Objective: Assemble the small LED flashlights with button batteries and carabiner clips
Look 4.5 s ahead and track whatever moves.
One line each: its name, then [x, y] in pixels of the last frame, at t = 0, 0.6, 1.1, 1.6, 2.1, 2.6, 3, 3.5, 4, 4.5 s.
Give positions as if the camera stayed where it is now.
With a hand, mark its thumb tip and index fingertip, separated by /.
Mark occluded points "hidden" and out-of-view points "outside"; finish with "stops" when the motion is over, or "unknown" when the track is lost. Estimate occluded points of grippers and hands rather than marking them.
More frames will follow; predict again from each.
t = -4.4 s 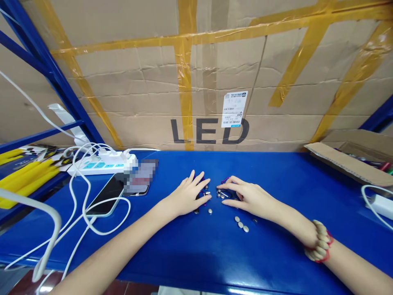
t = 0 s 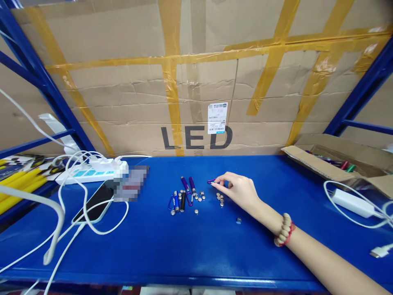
purple flashlight barrel: [192, 184] [188, 186] [188, 188] [191, 180] [200, 180] [199, 185] [197, 185] [198, 188] hidden hidden
silver button battery: hidden hidden hidden hidden [211, 180] [210, 185] [207, 186] [206, 188] [209, 188] hidden
left hand: [218, 291]/[222, 275] [184, 178]/[191, 181] [191, 188]/[194, 188] [194, 182]/[197, 181] [203, 181]/[195, 180] [209, 188]/[203, 183] [208, 183]/[203, 182] [209, 182]/[204, 180] [211, 184]/[209, 195] [213, 186]/[211, 197]
right hand: [214, 184]/[216, 184] [216, 180]/[217, 180] [213, 182]/[214, 183] [210, 186]/[211, 186] [213, 177]/[210, 182] [210, 180]/[210, 189] [208, 186]/[210, 186] [211, 190]/[210, 187] [211, 191]/[210, 189] [211, 194]/[209, 195]

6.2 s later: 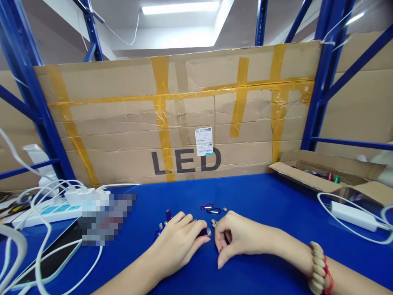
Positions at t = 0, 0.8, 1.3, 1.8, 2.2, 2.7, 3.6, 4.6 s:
left hand: [208, 236]/[205, 232] [205, 228]/[207, 224] [204, 231]/[207, 232] [204, 230]/[203, 228] [207, 235]/[206, 234] [210, 239]/[208, 235] [206, 231]/[203, 228] [204, 229]/[202, 227]
right hand: [219, 275]/[220, 255] [211, 216]/[209, 217] [208, 232]/[207, 234] [211, 236]/[210, 223] [211, 232]/[210, 224] [211, 229]/[212, 229] [211, 221]/[208, 218] [233, 231]/[228, 213]

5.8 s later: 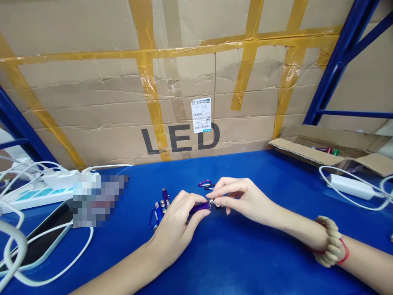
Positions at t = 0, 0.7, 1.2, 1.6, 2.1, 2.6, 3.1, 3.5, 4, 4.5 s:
purple flashlight barrel: [200, 208] [207, 219] [203, 212] [200, 210] [206, 222] [201, 210] [206, 219] [208, 226] [206, 218] [201, 210]
silver flashlight end cap: [212, 201] [217, 219] [212, 210] [213, 208] [217, 221] [213, 207] [218, 219] [216, 226] [214, 217] [211, 207]
left hand: [204, 208]/[208, 209] [207, 218]/[207, 232] [206, 211]/[218, 210] [207, 209]/[215, 208] [210, 221]/[213, 228] [206, 209]/[216, 208] [211, 219]/[221, 222] [210, 225]/[211, 235] [206, 220]/[216, 223] [205, 210]/[214, 208]
right hand: [213, 201]/[206, 198] [214, 227]/[215, 219] [211, 218]/[215, 216] [218, 209]/[211, 206] [214, 226]/[220, 223] [210, 216]/[214, 205] [221, 214]/[224, 214] [218, 222]/[224, 225] [209, 218]/[224, 244] [213, 215]/[217, 203]

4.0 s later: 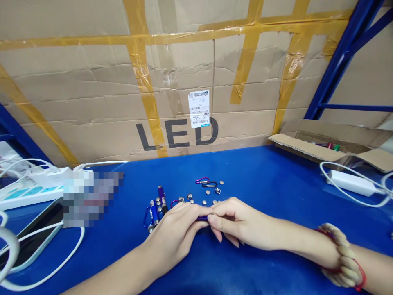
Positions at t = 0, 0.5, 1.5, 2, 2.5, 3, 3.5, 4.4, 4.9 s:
purple flashlight barrel: [202, 218] [196, 209] [201, 221] [200, 212] [201, 210] [200, 204] [199, 205] [199, 207] [199, 209]
silver flashlight end cap: [210, 216] [207, 206] [210, 220] [209, 211] [208, 209] [207, 205] [204, 206] [205, 207] [208, 210]
left hand: [202, 219]/[212, 222] [201, 209]/[210, 207] [201, 219]/[204, 229] [203, 213]/[212, 212] [200, 209]/[208, 208] [200, 206]/[207, 202] [200, 207]/[206, 202] [202, 209]/[207, 203] [203, 210]/[209, 208]
right hand: [204, 219]/[220, 244] [209, 215]/[214, 202] [205, 219]/[212, 220] [205, 217]/[214, 216] [206, 214]/[211, 208] [211, 210]/[207, 202] [208, 208]/[207, 205] [208, 212]/[206, 205] [209, 216]/[204, 206]

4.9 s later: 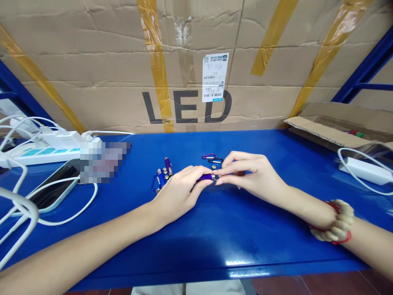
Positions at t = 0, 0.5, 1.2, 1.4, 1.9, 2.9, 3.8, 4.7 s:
purple flashlight barrel: [206, 178] [207, 186] [209, 191] [210, 191] [209, 186] [199, 174] [187, 166] [189, 166]
silver flashlight end cap: [216, 178] [216, 186] [215, 190] [215, 190] [213, 184] [209, 173] [197, 163] hidden
left hand: [209, 179]/[216, 178] [211, 188]/[212, 193] [210, 193]/[212, 199] [209, 191]/[210, 200] [209, 187]/[216, 190] [203, 174]/[209, 169] [193, 164]/[200, 161] [198, 165]/[197, 156]
right hand: [217, 183]/[212, 175] [220, 186]/[218, 192] [220, 187]/[221, 193] [215, 188]/[220, 201] [210, 183]/[221, 200] [215, 175]/[212, 169] [201, 162]/[197, 161] [199, 160]/[199, 158]

